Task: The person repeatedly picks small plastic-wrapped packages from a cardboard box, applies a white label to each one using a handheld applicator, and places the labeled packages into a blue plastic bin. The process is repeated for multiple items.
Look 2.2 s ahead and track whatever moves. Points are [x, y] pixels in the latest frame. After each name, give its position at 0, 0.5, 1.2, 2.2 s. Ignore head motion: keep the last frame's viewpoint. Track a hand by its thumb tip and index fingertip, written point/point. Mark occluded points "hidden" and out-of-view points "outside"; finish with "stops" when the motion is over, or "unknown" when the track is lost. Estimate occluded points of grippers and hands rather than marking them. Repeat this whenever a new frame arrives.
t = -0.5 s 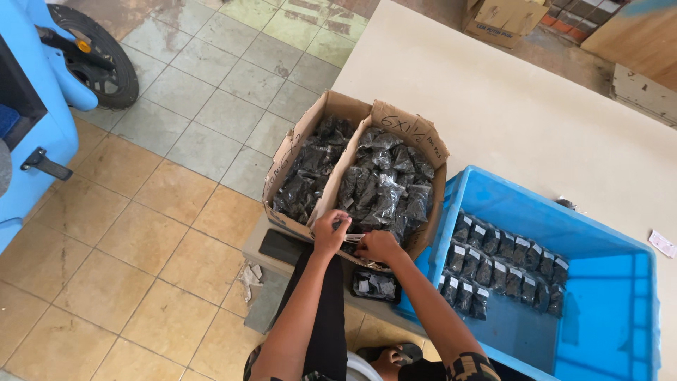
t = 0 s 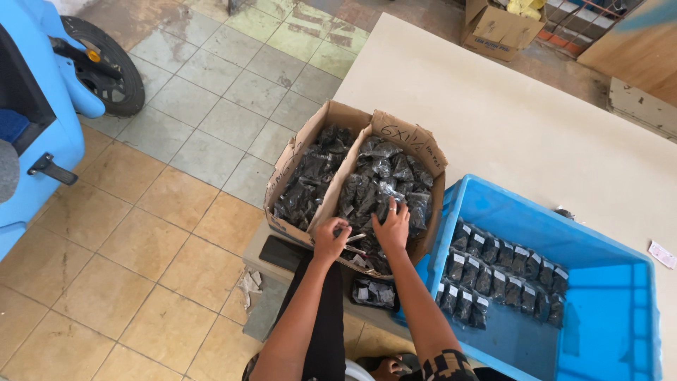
clear plastic packet of black screws: [418, 210] [419, 204] [414, 201] [407, 221]
small white label: [357, 237] [359, 236] [379, 213] [400, 198]
left hand: [351, 226]/[348, 225] [354, 229]/[351, 226] [386, 218]/[385, 216] [408, 206]/[407, 204]
right hand: [373, 217]/[392, 198] [405, 216]/[420, 208] [420, 219]/[423, 213] [413, 205]/[412, 204]

